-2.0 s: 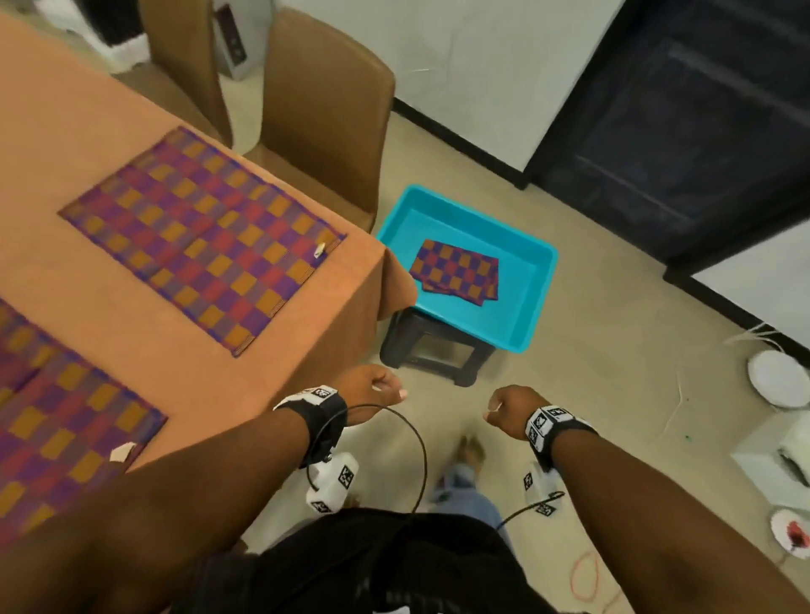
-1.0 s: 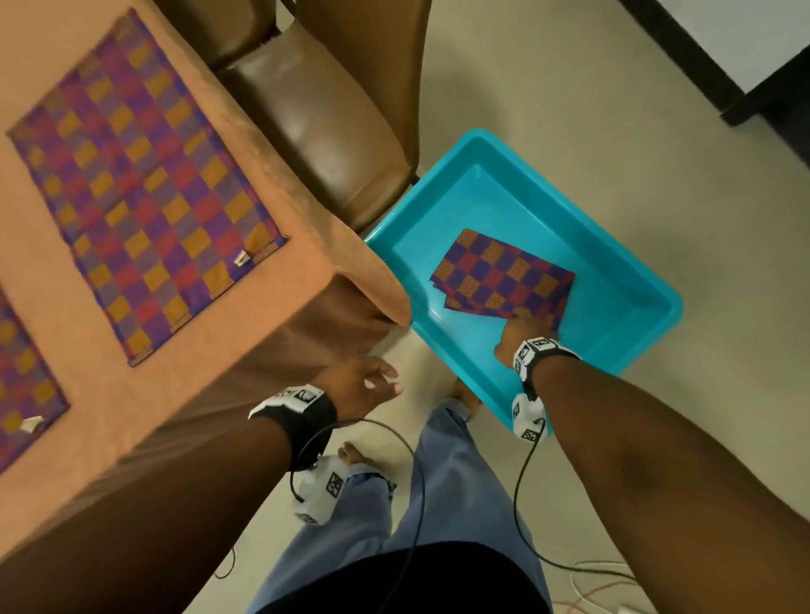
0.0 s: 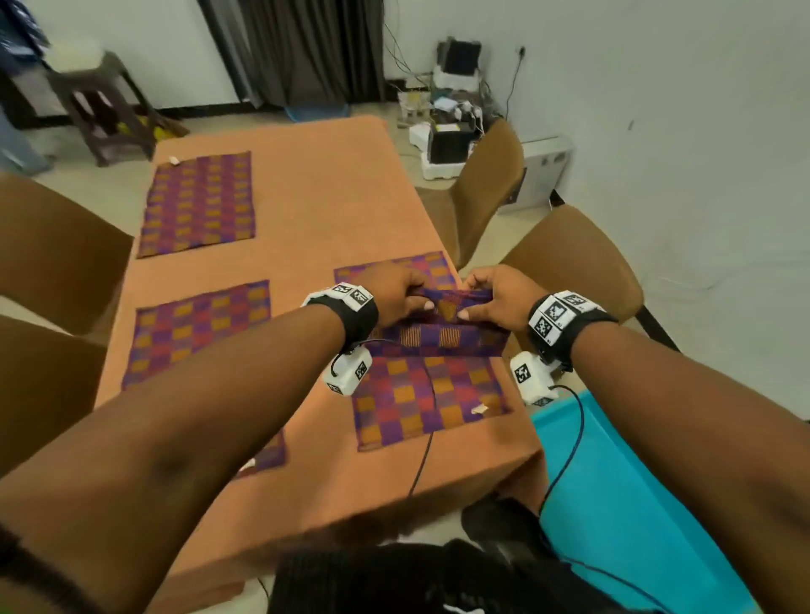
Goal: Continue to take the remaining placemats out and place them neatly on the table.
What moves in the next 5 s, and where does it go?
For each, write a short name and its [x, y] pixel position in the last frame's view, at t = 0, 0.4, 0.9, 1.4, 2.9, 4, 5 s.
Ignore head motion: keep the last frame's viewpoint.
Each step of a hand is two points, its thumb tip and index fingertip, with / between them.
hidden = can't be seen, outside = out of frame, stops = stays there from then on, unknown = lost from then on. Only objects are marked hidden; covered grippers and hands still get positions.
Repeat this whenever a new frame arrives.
purple and orange checkered placemat: [445, 323] [367, 315] [404, 281] [420, 294] [390, 237] [354, 171] [358, 187]
left hand: [435, 308]/[428, 308] [360, 275]/[365, 267] [357, 234]/[358, 233] [392, 260]/[400, 257] [351, 223]/[339, 226] [327, 217]/[321, 218] [345, 195]/[329, 170]
right hand: [466, 322]/[468, 303] [405, 275]/[407, 283] [467, 287]/[477, 297] [421, 298]/[407, 280] [421, 209]/[422, 214] [397, 201]/[396, 203] [368, 184]/[375, 157]

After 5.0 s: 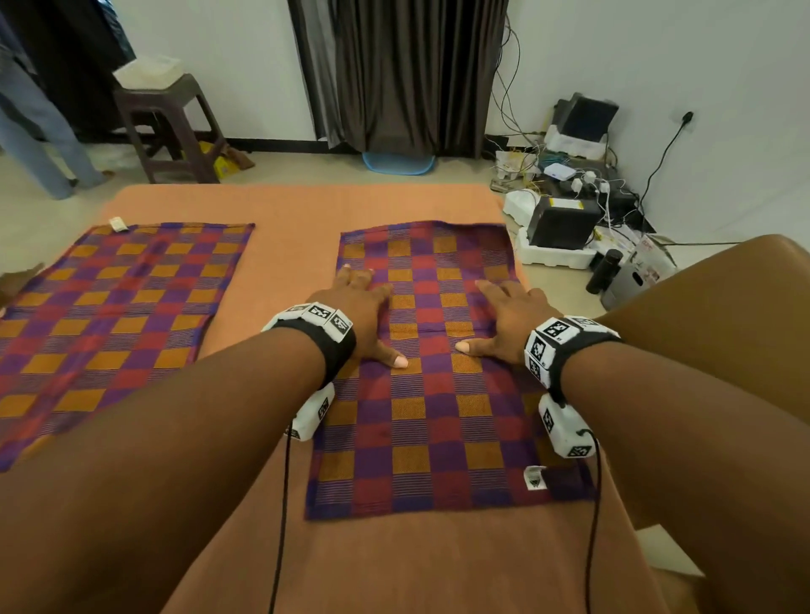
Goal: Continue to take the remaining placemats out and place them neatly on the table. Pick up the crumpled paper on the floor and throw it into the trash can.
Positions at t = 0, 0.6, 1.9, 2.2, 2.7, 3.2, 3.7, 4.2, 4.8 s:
left hand: [404, 367]/[383, 293] [430, 364]/[417, 315] unknown
right hand: [460, 346]/[483, 281] [443, 356]/[465, 311] outside unknown

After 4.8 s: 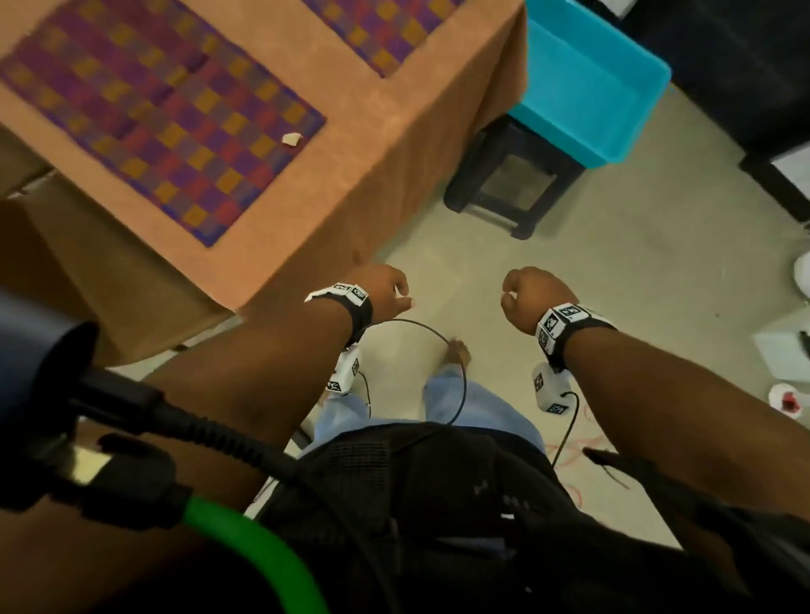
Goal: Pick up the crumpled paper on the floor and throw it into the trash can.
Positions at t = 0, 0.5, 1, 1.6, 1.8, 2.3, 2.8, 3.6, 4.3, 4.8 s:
left hand: [415, 302]/[402, 296] [290, 399]/[289, 414] outside [414, 586]/[397, 609] [443, 608]/outside outside outside outside outside outside
right hand: [509, 299]/[511, 294] [405, 311]/[395, 302] [390, 429]/[374, 422] [422, 459]/[390, 468] [414, 488]/[377, 506] outside outside outside outside outside

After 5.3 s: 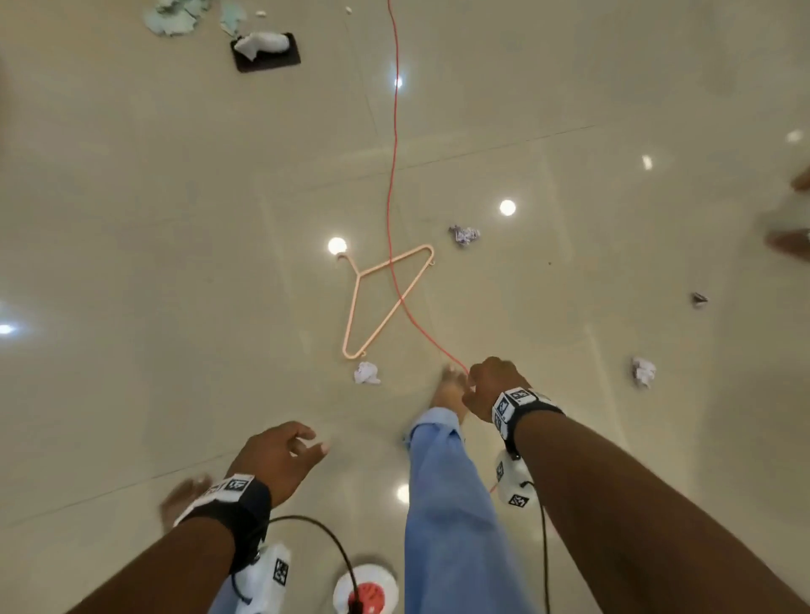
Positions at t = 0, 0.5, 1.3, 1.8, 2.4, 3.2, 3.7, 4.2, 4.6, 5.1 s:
crumpled white paper ball: [367, 372] [367, 372] [466, 317] [693, 297] [651, 276] outside outside outside hidden hidden
crumpled purple-printed paper: [464, 234] [464, 234] [581, 322] [805, 389] hidden hidden hidden hidden hidden hidden
crumpled white paper ball: [643, 371] [643, 371] [643, 371] [643, 371] [643, 371] [721, 458] outside outside outside outside
small crumpled paper scrap: [697, 300] [697, 300] [697, 300] [697, 300] [697, 300] [712, 337] outside outside hidden hidden
left hand: [328, 445]/[314, 442] [397, 384]/[387, 349] [495, 333]/[487, 331] [756, 307]/[701, 303] [667, 282]/[667, 286] [720, 335]/[714, 342] outside outside outside outside
right hand: [463, 388]/[472, 378] [462, 274]/[461, 258] [573, 337]/[570, 328] [795, 403]/[801, 391] [678, 381]/[674, 378] [736, 462]/[715, 467] outside outside outside outside

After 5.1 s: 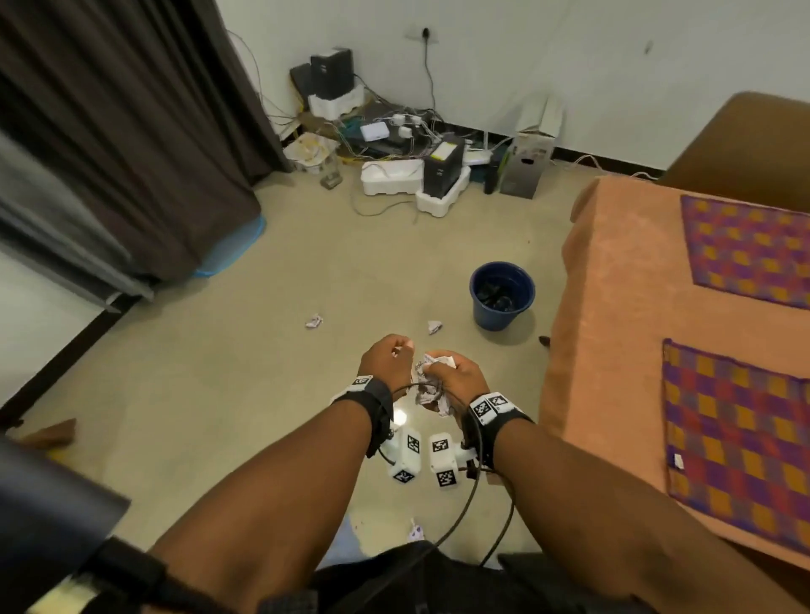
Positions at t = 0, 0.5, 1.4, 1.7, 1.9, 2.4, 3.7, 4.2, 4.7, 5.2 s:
crumpled white paper ball: [433, 380] [428, 263] hidden hidden hidden hidden hidden hidden hidden hidden
crumpled purple-printed paper: [313, 322] [313, 322] [313, 322] [313, 322] [313, 322] [313, 322] [339, 320] [277, 344] [345, 515] [423, 563]
small crumpled white paper: [434, 327] [434, 327] [434, 327] [434, 327] [434, 327] [434, 327] [422, 325] [365, 271] [315, 360] hidden
left hand: [411, 350]/[418, 357] [424, 212]/[440, 245] [437, 237]/[432, 245] [395, 267]/[390, 271] [364, 290]/[358, 299] [323, 329]/[316, 329] [343, 325]/[341, 329] [289, 333]/[280, 344] [352, 498]/[363, 511] [406, 556]/[431, 546]
right hand: [425, 376]/[422, 367] [414, 266]/[421, 250] [520, 250]/[520, 268] [451, 277]/[454, 281] [419, 295]/[420, 295] [409, 330]/[413, 332] [413, 327]/[423, 325] [367, 271]/[359, 269] [315, 354]/[318, 369] [331, 492]/[333, 498]

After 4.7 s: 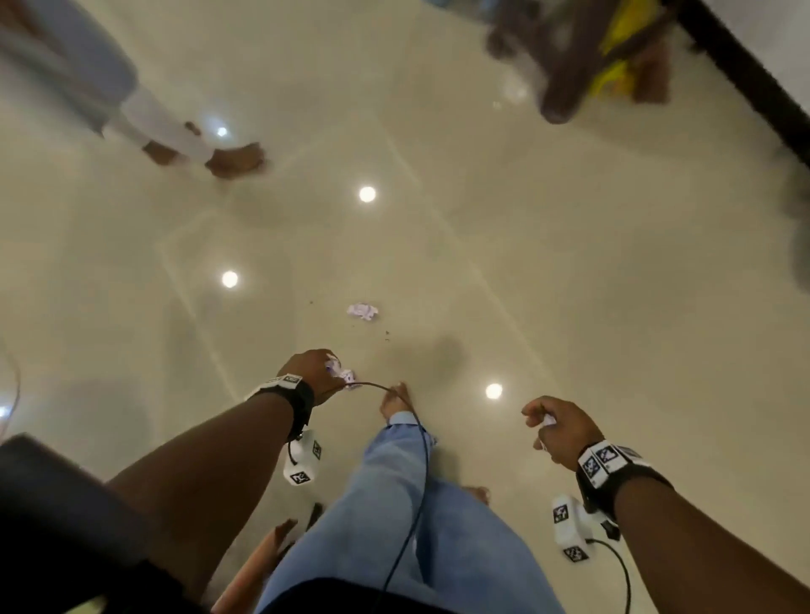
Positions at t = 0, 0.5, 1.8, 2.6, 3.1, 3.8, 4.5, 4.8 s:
crumpled purple-printed paper: [334, 366] [266, 401] [230, 295] [295, 14] [551, 243] outside outside outside
small crumpled white paper: [547, 422] hidden [303, 240] [318, 39] [553, 251] outside outside outside
crumpled purple-printed paper: [363, 311] [363, 311] [298, 234] [327, 38] [552, 249] outside outside outside
crumpled purple-printed paper: [451, 427] [451, 427] [274, 314] [362, 102] [563, 289] [801, 613] outside outside
left hand: [347, 380]/[333, 382] [291, 390]/[281, 419] [252, 306]/[250, 289] [309, 28]/[319, 20] [577, 187]/[566, 197] outside outside outside
right hand: [554, 433]/[527, 423] [385, 349]/[379, 349] [301, 243]/[297, 242] [316, 38]/outside [547, 202]/[558, 210] outside outside outside

